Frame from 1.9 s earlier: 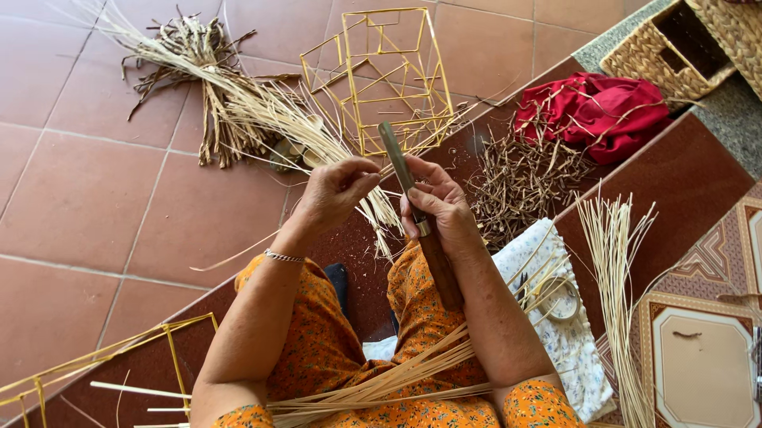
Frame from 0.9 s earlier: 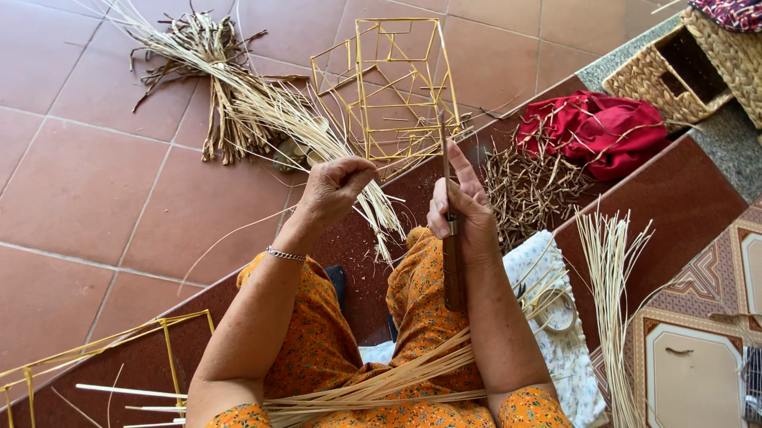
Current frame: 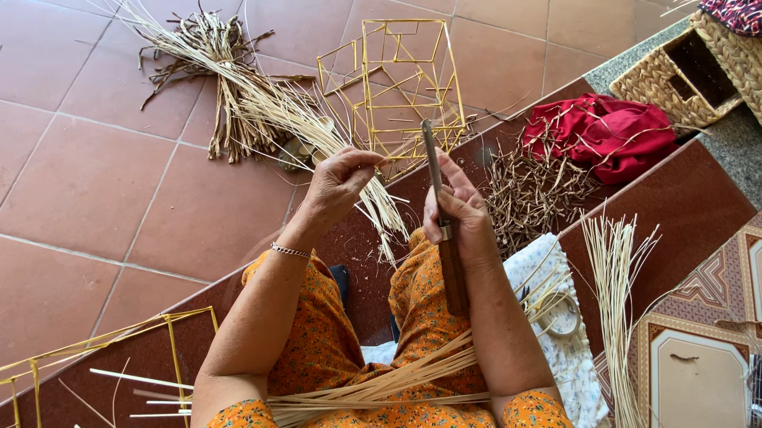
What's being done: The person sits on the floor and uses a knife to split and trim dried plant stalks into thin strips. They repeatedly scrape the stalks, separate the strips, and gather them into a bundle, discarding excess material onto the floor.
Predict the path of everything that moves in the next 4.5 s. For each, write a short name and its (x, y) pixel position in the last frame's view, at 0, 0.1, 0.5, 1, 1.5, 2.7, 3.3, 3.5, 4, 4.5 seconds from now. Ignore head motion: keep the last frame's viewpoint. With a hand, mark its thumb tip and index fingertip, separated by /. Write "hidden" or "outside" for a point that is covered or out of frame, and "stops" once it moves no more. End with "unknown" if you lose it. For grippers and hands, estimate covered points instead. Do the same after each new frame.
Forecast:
wooden-handled knife: (444, 224) (439, 224) (480, 204) (419, 223) (412, 230) (442, 213) (422, 227) (421, 229) stops
thin pale plant strip: (381, 163) (382, 169) (353, 179) (367, 188) (367, 191) (359, 198) (378, 187) (375, 191) (370, 193) (370, 197)
left hand: (376, 168)/(384, 162) (383, 174)/(391, 165) (348, 176)/(353, 175) (356, 190)/(360, 190) (365, 194)/(366, 192) (353, 200)/(357, 196) (377, 199)/(377, 183) (386, 187)/(382, 182) (379, 172)/(376, 178) (374, 160)/(373, 165)
right hand: (434, 190)/(430, 152) (434, 190)/(426, 151) (489, 169)/(484, 135) (409, 192)/(408, 170) (401, 199)/(401, 180) (441, 181)/(439, 156) (417, 195)/(410, 172) (414, 198)/(407, 174) (413, 199)/(405, 175) (409, 202)/(397, 175)

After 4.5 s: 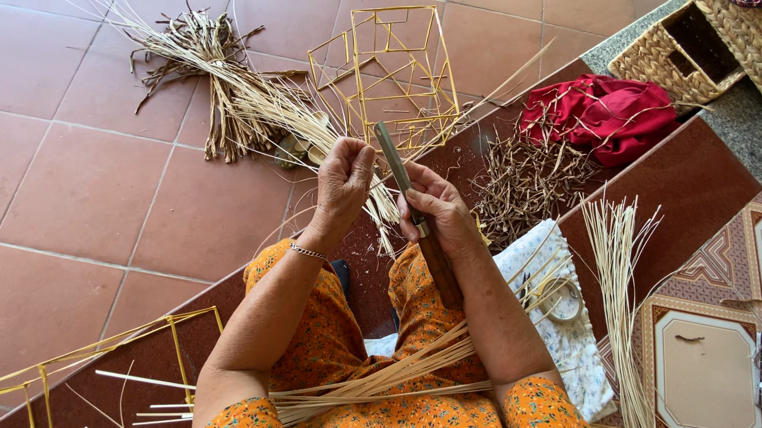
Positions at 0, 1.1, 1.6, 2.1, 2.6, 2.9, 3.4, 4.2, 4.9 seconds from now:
wooden-handled knife: (420, 222) (433, 218) (406, 228) (406, 227) (411, 223) (455, 199) (438, 215) (446, 216) (403, 228)
thin pale plant strip: (369, 188) (386, 178) (366, 176) (375, 171) (375, 176) (353, 170) (381, 168) (369, 169) (361, 185)
left hand: (372, 150)/(371, 156) (377, 175)/(376, 172) (367, 167)/(360, 166) (368, 174)/(366, 170) (366, 179)/(363, 178) (352, 172)/(351, 174) (383, 173)/(383, 163) (330, 131)/(344, 143) (372, 183)/(367, 180)
right hand: (410, 192)/(396, 164) (427, 184)/(412, 153) (396, 198)/(417, 145) (393, 199)/(406, 146) (398, 196)/(401, 155) (450, 170)/(464, 134) (427, 180)/(420, 150) (439, 181)/(428, 150) (388, 199)/(386, 181)

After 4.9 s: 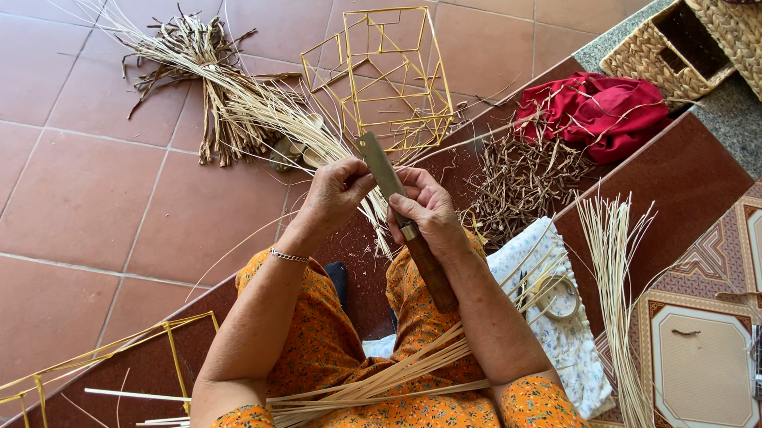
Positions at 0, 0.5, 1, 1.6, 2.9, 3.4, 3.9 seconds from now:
wooden-handled knife: (407, 226) (411, 222) (415, 221) (408, 226) (454, 193) (520, 193) (538, 189)
thin pale plant strip: (367, 181) (365, 186) (350, 195) (321, 216) (305, 118) (151, 287) hidden
left hand: (378, 179)/(373, 176) (372, 185)/(370, 186) (362, 191)/(359, 191) (373, 194)/(373, 193) (304, 119)/(315, 112) (151, 273)/(149, 274) (177, 304)/(169, 306)
right hand: (394, 196)/(392, 177) (403, 190)/(403, 175) (405, 190)/(408, 176) (398, 195)/(402, 179) (450, 163)/(454, 140) (523, 174)/(519, 187) (545, 169)/(540, 180)

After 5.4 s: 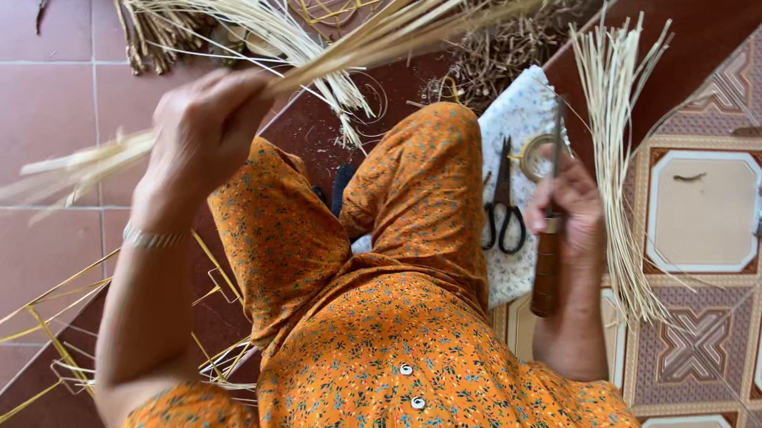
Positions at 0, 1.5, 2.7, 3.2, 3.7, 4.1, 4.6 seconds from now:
wooden-handled knife: (552, 216) (450, 186) (404, 190) (369, 216) (363, 219) (386, 203) (405, 185)
bundle of tan plant strips: (280, 86) (401, 232) stops
long tan plant strip: hidden hidden (432, 107) (417, 120) (432, 110) (435, 119) (416, 122)
left hand: (272, 101)/(267, 92) (384, 122)/(389, 112) (312, 180)/(311, 174) (315, 183)/(319, 175) (311, 187)/(313, 185) (276, 196)/(278, 197) (207, 210)/(207, 206)
right hand: (558, 184)/(546, 155) (444, 152)/(431, 121) (389, 158)/(386, 133) (349, 191)/(344, 167) (345, 191)/(340, 171) (374, 168)/(370, 153) (394, 152)/(394, 133)

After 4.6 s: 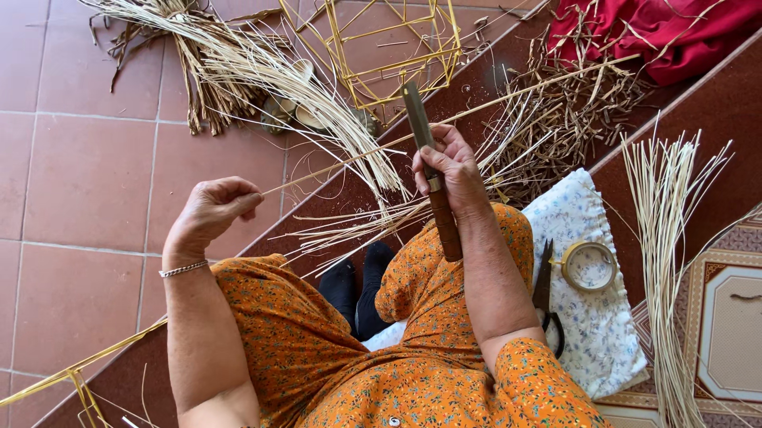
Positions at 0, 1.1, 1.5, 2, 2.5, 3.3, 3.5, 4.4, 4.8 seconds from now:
wooden-handled knife: (432, 178) (429, 180) (389, 201) (413, 195) (413, 196) (464, 176) (478, 171) (496, 155) (387, 209)
long tan plant strip: (443, 122) (358, 159) (337, 177) (314, 188) (307, 196) (292, 198) (294, 178) (516, 92) (496, 89)
left hand: (263, 197)/(263, 194) (291, 185)/(287, 182) (334, 180)/(334, 177) (317, 189)/(318, 188) (319, 197)/(321, 195) (288, 200)/(289, 199) (288, 185)/(290, 185) (301, 176)/(304, 178) (348, 177)/(355, 172)
right hand: (422, 147)/(423, 132) (418, 150)/(420, 135) (381, 172)/(383, 158) (401, 165)/(402, 151) (404, 165)/(408, 153) (466, 142)/(469, 130) (474, 139)/(473, 125) (499, 120)/(510, 89) (372, 182)/(366, 159)

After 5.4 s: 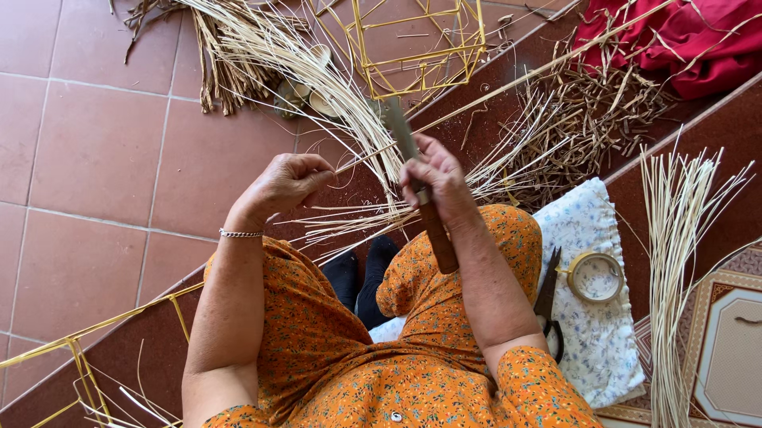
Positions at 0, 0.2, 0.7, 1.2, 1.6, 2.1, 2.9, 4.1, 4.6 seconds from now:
wooden-handled knife: (421, 191) (409, 197) (421, 190) (420, 197) (425, 194) (451, 184) (439, 184) (592, 191) (567, 190)
long tan plant strip: (494, 93) (483, 107) (484, 107) (465, 118) (503, 100) (437, 138) (325, 183) (203, 344) hidden
left hand: (332, 177)/(332, 182) (332, 177)/(332, 185) (353, 173)/(353, 156) (359, 136)/(356, 145) (382, 164)/(383, 162) (347, 175)/(345, 175) (314, 190)/(315, 185) (203, 354)/(210, 357) (293, 362)/(275, 368)
right hand: (408, 160)/(403, 143) (395, 167)/(393, 150) (413, 158)/(413, 139) (410, 167)/(407, 145) (417, 164)/(419, 146) (446, 153)/(448, 135) (432, 152)/(432, 135) (591, 157)/(583, 161) (565, 160)/(556, 165)

